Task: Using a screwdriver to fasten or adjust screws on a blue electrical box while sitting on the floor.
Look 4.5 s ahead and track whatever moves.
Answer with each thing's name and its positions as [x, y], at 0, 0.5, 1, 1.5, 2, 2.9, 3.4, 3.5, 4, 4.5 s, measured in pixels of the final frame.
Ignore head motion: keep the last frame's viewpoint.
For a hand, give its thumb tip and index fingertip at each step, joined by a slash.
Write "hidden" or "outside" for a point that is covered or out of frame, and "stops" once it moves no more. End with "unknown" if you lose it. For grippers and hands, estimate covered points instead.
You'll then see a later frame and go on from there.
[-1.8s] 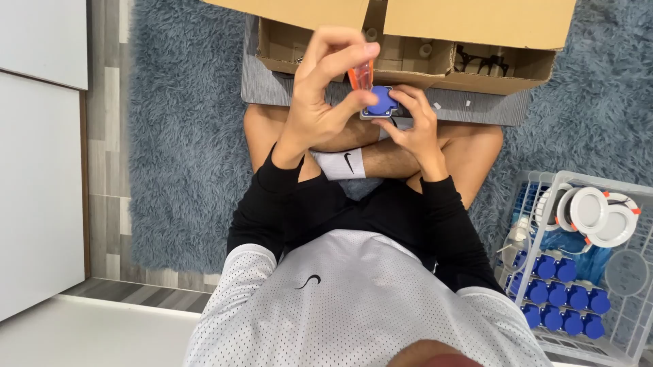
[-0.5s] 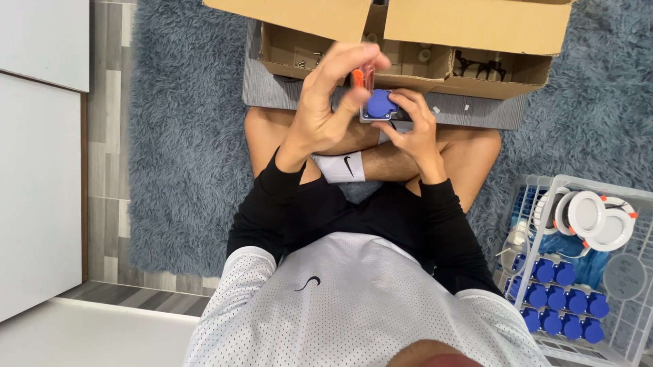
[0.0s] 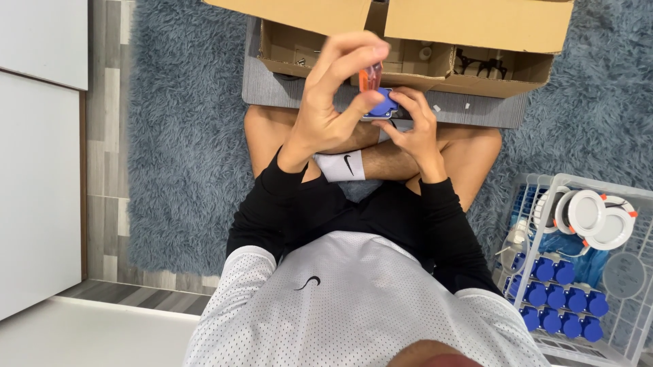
orange-handled screwdriver: [369, 79] [371, 78] [368, 73] [370, 74] [369, 76] [372, 80] [373, 82] [371, 76] [377, 62] [334, 83]
white socket box with blue lid: [381, 104] [380, 104] [381, 104] [381, 102] [381, 102] [383, 106] [382, 99] [382, 98] [383, 94] [387, 92]
left hand: [386, 97]/[385, 56] [396, 102]/[387, 54] [385, 84]/[385, 50] [375, 76]/[384, 43] [373, 76]/[383, 46] unknown
right hand: [375, 121]/[392, 94] [375, 121]/[392, 94] [375, 121]/[392, 94] [375, 120]/[393, 92] [375, 120]/[393, 92] [373, 120]/[394, 94] [372, 115]/[392, 87] [373, 115]/[391, 87] [375, 113]/[392, 83] [380, 112]/[397, 81]

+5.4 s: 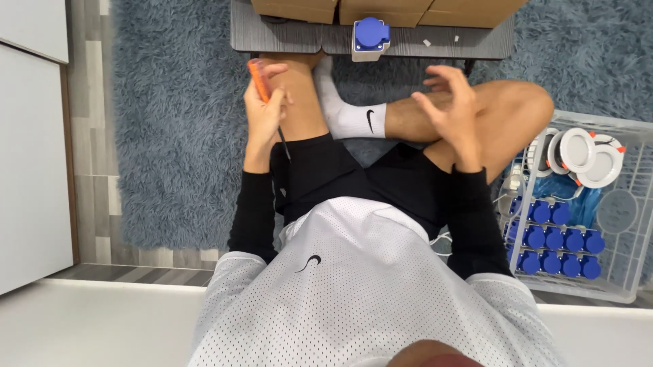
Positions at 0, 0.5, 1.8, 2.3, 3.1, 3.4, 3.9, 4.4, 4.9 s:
orange-handled screwdriver: [268, 102] [286, 103] [238, 65] [246, 123] [270, 138] [265, 146] [292, 127] [243, 144] [185, 165]
white socket box with blue lid: [369, 38] [379, 33] [375, 84] stops
grey wood-grain lap table: [373, 18] [373, 18] [378, 24] [373, 68] [382, 59] stops
left hand: [283, 90]/[278, 68] [297, 93]/[294, 66] [242, 39]/[237, 27] [248, 98]/[244, 86] [283, 129]/[281, 128] [277, 132]/[279, 133] [302, 126]/[302, 123] [294, 95]/[294, 95] [198, 155]/[191, 158]
right hand: [415, 96]/[430, 70] [378, 58]/[406, 21] [520, 39]/[511, 39] [511, 86]/[503, 79] [427, 141]/[428, 143] [425, 122]/[423, 133] [423, 105]/[426, 100] [422, 103]/[421, 97] [538, 168]/[533, 182]

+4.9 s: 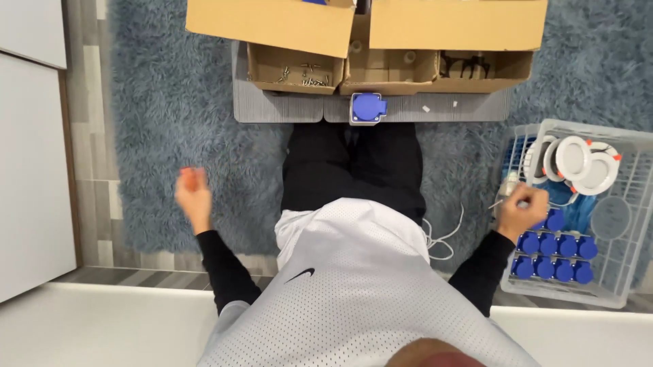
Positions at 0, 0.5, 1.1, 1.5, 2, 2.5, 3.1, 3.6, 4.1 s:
orange-handled screwdriver: [190, 180] [259, 164] [370, 172] [383, 102] [361, 82] [419, 77] [436, 88] [447, 121] [391, 156]
left hand: [201, 171]/[195, 173] [271, 170]/[248, 152] [326, 170]/[317, 161] [301, 105]/[287, 86] [303, 115]/[288, 94] [324, 76]/[308, 51] [327, 86]/[329, 76] [326, 119]/[338, 111] [385, 173]/[386, 140]
right hand: [525, 184]/[520, 198] [463, 176]/[471, 177] [382, 178]/[389, 162] [404, 105]/[420, 94] [366, 83]/[375, 59] [461, 79]/[492, 67] [481, 96]/[514, 82] [490, 126]/[534, 110] [403, 150]/[429, 129]

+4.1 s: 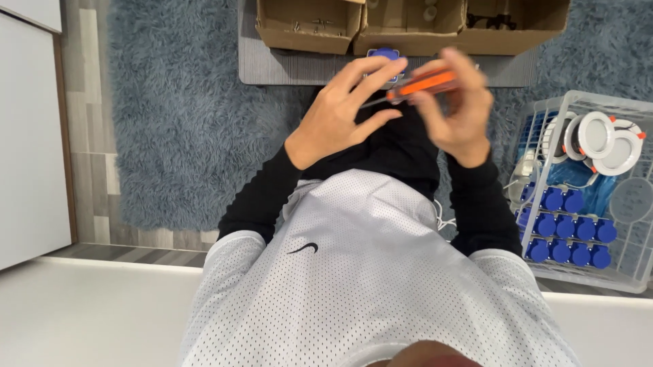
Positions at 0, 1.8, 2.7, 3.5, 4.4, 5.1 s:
orange-handled screwdriver: [403, 92] [372, 10] [378, 6] outside outside [386, 2]
left hand: [396, 113]/[401, 65] outside outside outside outside outside
right hand: [416, 89]/[450, 51] [370, 84]/[381, 91] stops

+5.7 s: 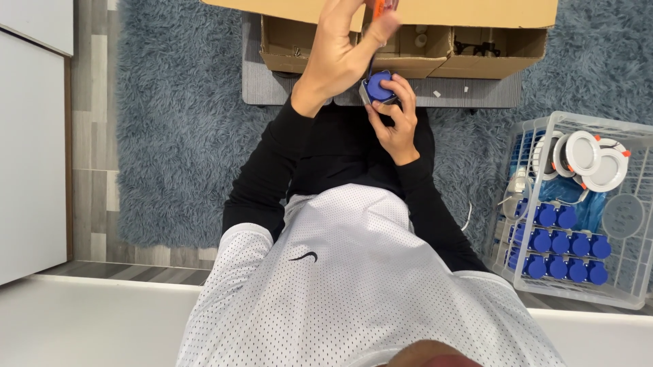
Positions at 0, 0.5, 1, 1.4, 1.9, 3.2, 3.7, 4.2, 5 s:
left hand: [396, 23]/[392, 8] [394, 20]/[391, 13] [380, 13]/[388, 7] [396, 22]/outside [385, 11]/[406, 1] [403, 23]/[395, 9] [403, 28]/[395, 15] [378, 14]/[400, 9] [397, 34]/[391, 10]

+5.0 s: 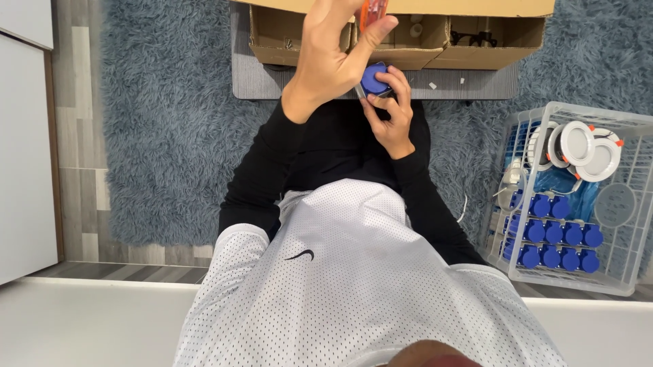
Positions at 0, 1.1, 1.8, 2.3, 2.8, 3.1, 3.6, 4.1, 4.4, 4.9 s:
orange-handled screwdriver: [371, 20] [372, 199] [365, 195] stops
white socket box with blue lid: [375, 81] [380, 83] [367, 147] [365, 141] [360, 141] [367, 141] [369, 147] [369, 144] [368, 140] [361, 146]
left hand: [391, 24]/outside [369, 204]/[382, 201] [346, 143]/[362, 125] [359, 158]/[357, 113] [349, 145]/[357, 118] [362, 167]/[363, 120] [353, 146]/[360, 121] [366, 162]/[366, 128] [362, 165]/[350, 106] [352, 149]/[357, 123]
right hand: [361, 99]/[370, 103] [363, 96]/[395, 72] [362, 166]/[388, 135] [367, 162]/[388, 117] [359, 166]/[373, 121] [376, 150]/[379, 118] [365, 166]/[376, 125] [385, 144]/[378, 120] [369, 152]/[378, 117] [357, 167]/[367, 125]

